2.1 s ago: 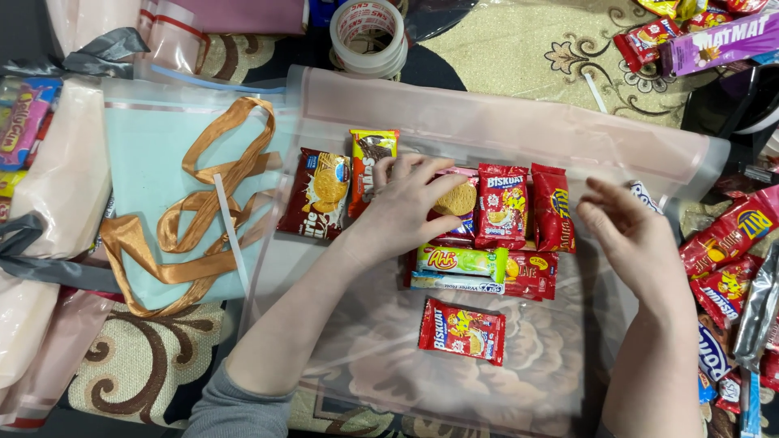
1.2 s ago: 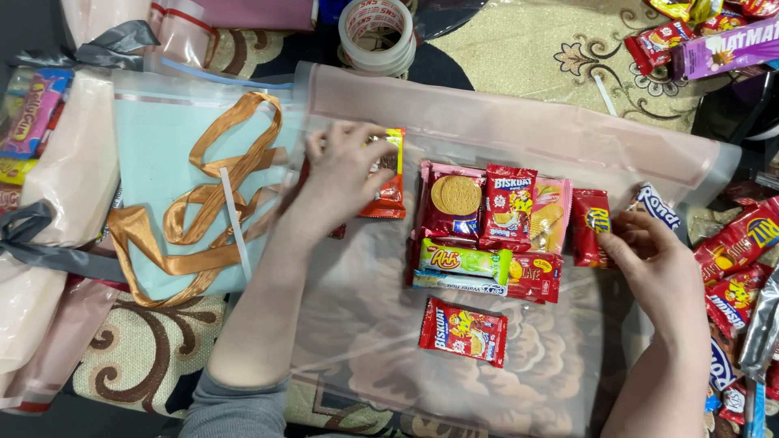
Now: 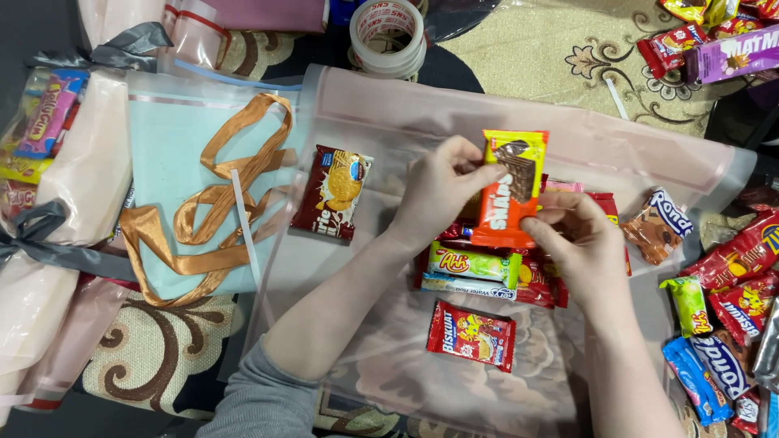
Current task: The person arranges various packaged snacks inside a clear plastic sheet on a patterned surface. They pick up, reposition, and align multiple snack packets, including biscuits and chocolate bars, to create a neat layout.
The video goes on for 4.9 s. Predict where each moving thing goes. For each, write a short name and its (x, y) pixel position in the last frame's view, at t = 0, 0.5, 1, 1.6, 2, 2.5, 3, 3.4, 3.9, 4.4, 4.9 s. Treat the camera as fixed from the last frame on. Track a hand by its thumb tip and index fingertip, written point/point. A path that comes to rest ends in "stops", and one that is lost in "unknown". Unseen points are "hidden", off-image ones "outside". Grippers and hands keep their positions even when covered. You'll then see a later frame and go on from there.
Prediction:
red Ritz cracker packet: (607, 219) (607, 219) (607, 219) (607, 219) (609, 232) (577, 215) (572, 216) stops
orange and yellow Snaps packet: (511, 189) (524, 202) stops
brown Marie biscuit packet: (333, 192) (333, 192) (333, 192) (338, 195) (340, 198) (333, 194) (352, 179) (454, 194) (461, 199) (443, 170) (364, 180)
chocolate Ronde cookie packet: (657, 225) (657, 225) (657, 225) (657, 225) (657, 225) (657, 225) (657, 225) (657, 225) (657, 225) (657, 225) (675, 211)
left hand: (503, 173)/(484, 161) (506, 189)/(499, 180) (460, 214)/(464, 183) (399, 176)/(408, 150) (361, 186)/(351, 161) (329, 162)/(344, 149) (348, 152)/(354, 139) (458, 165)/(470, 145) (462, 174)/(462, 150) (430, 142)/(432, 123) (370, 131)/(373, 114)
right hand: (524, 222)/(540, 198) (543, 231)/(553, 216) (538, 235)/(548, 222) (669, 230)/(660, 227) (607, 246)/(614, 250) (582, 229)/(593, 233) (577, 231)/(587, 229) (577, 232)/(587, 230) (582, 230)/(587, 230) (590, 229)/(587, 228) (677, 226)/(713, 209)

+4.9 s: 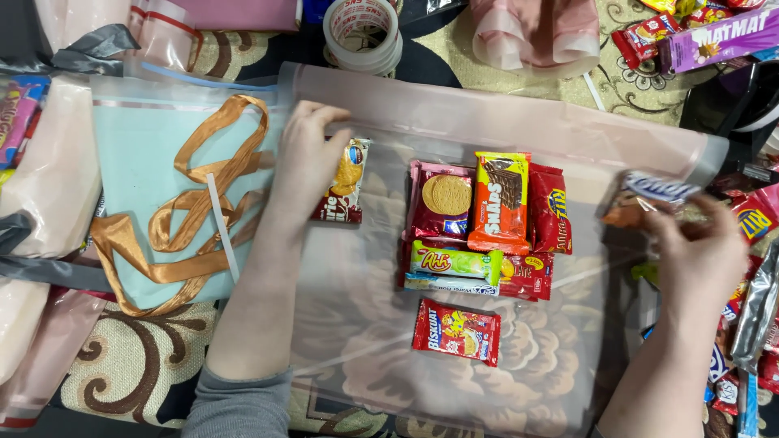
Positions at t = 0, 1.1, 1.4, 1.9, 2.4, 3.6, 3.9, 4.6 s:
chocolate Ronde cookie packet: (649, 201) (437, 196) (440, 200) (444, 200) (445, 203) stops
left hand: (346, 131)/(348, 114) (428, 196)/(418, 172) (432, 201)/(433, 172) (437, 202)/(435, 174) (442, 229)/(447, 182) (508, 177)/(506, 171) (508, 175)/(505, 169) (504, 169)/(491, 171)
right hand: (654, 214)/(688, 196) (566, 229)/(573, 206) (563, 231)/(571, 204) (561, 233)/(567, 201) (553, 235)/(561, 201) (554, 241)/(569, 195) stops

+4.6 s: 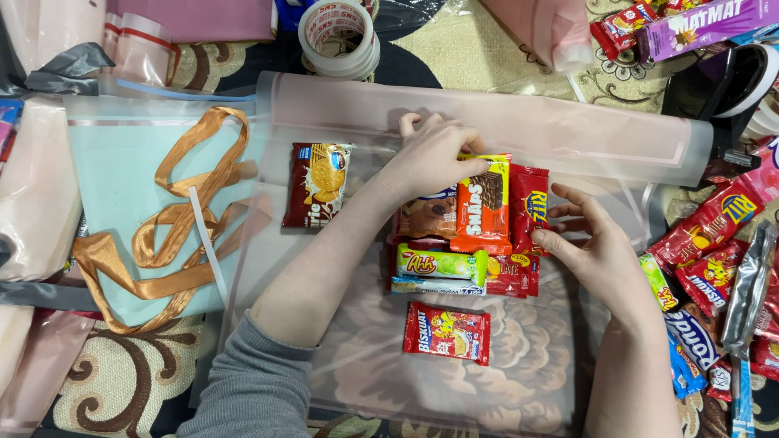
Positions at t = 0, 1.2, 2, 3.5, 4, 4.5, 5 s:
red Ritz cracker packet: (529, 208) (547, 195) stops
orange and yellow Snaps packet: (482, 203) (538, 253) (557, 279) (528, 277) (520, 280) stops
left hand: (486, 164)/(474, 166) (542, 216)/(542, 198) (563, 249)/(570, 232) (555, 244)/(559, 238) (545, 247)/(557, 239) (548, 254)/(555, 240) (545, 255)/(556, 244)
right hand: (538, 237)/(552, 188) (591, 231)/(601, 190) (582, 278)/(612, 240) (560, 247)/(563, 225) (557, 252)/(564, 243) (560, 257)/(557, 255) (554, 260)/(561, 252)

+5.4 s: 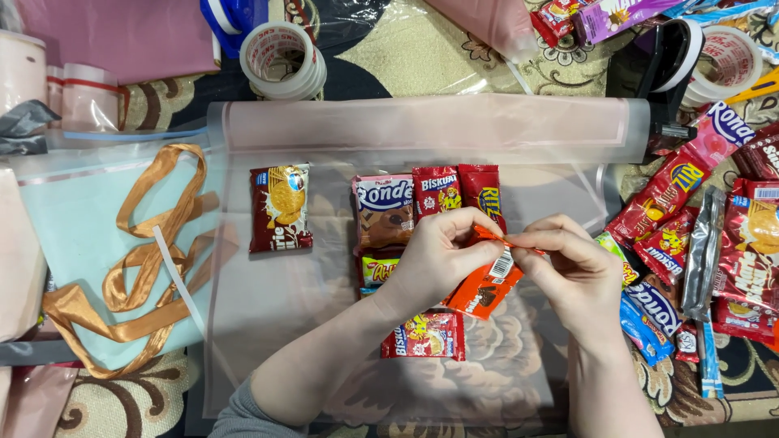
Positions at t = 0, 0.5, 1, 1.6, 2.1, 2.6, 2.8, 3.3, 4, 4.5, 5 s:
orange and yellow Snaps packet: (484, 274) (487, 270) (496, 286) (491, 278) (496, 255) (562, 233) (558, 235) (514, 262) (506, 316) (508, 270) (505, 257)
left hand: (498, 248)/(508, 236) (488, 240)/(501, 233) (496, 258)/(512, 243) (504, 252)/(501, 246) (494, 251)/(483, 220) (531, 276)/(553, 244) (533, 297)/(548, 235) (503, 238)/(520, 229) (519, 262)/(521, 232) (511, 241)/(512, 239) (495, 233)/(476, 246)
right hand: (511, 251)/(513, 240) (515, 250)/(521, 233) (530, 261)/(531, 254) (530, 256)/(515, 253) (524, 246)/(527, 219) (592, 244)/(611, 247) (566, 265)/(584, 253) (560, 250)/(579, 200) (549, 264)/(529, 251) (525, 247)/(536, 241) (618, 193)/(610, 190)

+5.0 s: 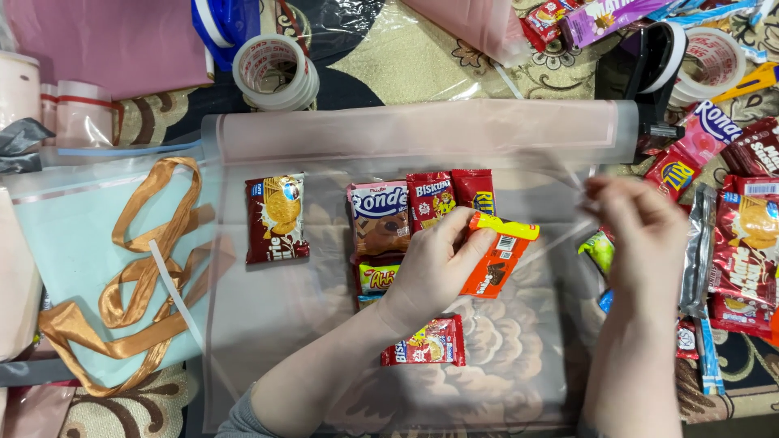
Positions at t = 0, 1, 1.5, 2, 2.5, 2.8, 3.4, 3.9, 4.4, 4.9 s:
orange and yellow Snaps packet: (497, 255) (501, 255) (495, 252) (493, 228) (503, 229) (510, 233) (515, 273) (506, 251) (480, 210) (461, 190)
left hand: (486, 232)/(469, 246) (489, 236)/(484, 243) (485, 227)/(475, 238) (484, 225)/(485, 217) (497, 231)/(499, 213) (507, 239)/(506, 219) (503, 242)/(500, 252) (480, 211)/(496, 164) (450, 185)/(456, 160) (440, 166)/(437, 143)
right hand: (605, 190)/(598, 187) (661, 146)/(661, 148) (662, 154)/(656, 161) (539, 238)/(541, 231) (512, 236)/(518, 231) (516, 237)/(523, 237) (558, 256)/(547, 211) (533, 263)/(520, 233) (516, 236)/(531, 207) (485, 213)/(498, 206)

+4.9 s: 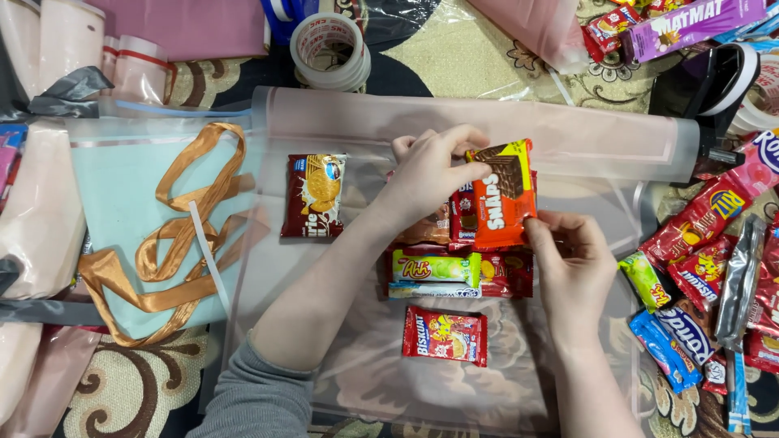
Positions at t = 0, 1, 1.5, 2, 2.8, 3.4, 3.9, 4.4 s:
orange and yellow Snaps packet: (504, 195) (480, 205) (479, 206) (513, 232) (486, 195) (478, 211) stops
chocolate Ronde cookie packet: (424, 219) (424, 219) (424, 219) (424, 219) (424, 219) (424, 219) (424, 219) (422, 202)
left hand: (486, 168)/(485, 145) (468, 175)/(468, 167) (472, 178)/(469, 165) (553, 193)/(561, 160) (493, 140)/(499, 131) (483, 183)/(485, 169) (483, 182)/(486, 168) (430, 184)/(435, 162)
right hand: (525, 220)/(539, 215) (525, 245)/(541, 203) (510, 256)/(528, 211) (568, 207)/(573, 181) (517, 223)/(529, 206) (516, 244)/(541, 207) (517, 239)/(541, 203) (513, 253)/(538, 205)

